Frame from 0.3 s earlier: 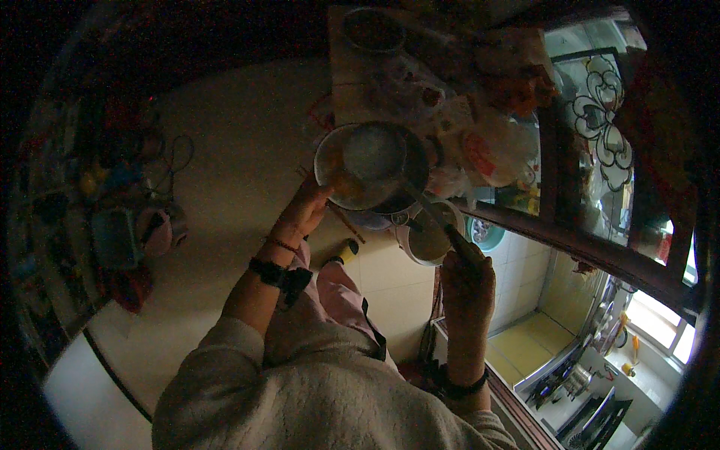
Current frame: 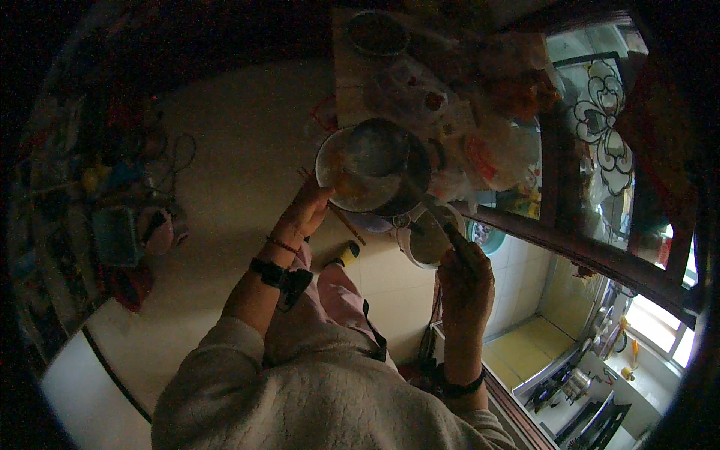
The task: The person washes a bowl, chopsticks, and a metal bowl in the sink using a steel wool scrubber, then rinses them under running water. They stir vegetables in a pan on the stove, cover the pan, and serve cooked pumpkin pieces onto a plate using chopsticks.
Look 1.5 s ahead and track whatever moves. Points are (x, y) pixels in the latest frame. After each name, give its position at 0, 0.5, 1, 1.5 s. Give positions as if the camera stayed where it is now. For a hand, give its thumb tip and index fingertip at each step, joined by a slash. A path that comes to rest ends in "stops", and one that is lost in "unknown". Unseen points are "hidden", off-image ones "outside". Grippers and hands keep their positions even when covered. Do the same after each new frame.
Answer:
bowl of porridge with pumpkin pieces: (360, 170) (351, 168) (334, 173) (275, 208)
pair of wooden chopsticks: (336, 211) (330, 211) (317, 221) (278, 269)
left hand: (331, 190)/(333, 167) (326, 185)/(331, 161) (305, 198)/(309, 175) (252, 252)/(257, 216)
right hand: (483, 258)/(468, 242) (477, 258)/(467, 237) (445, 223)/(443, 211) (425, 224)/(422, 210)

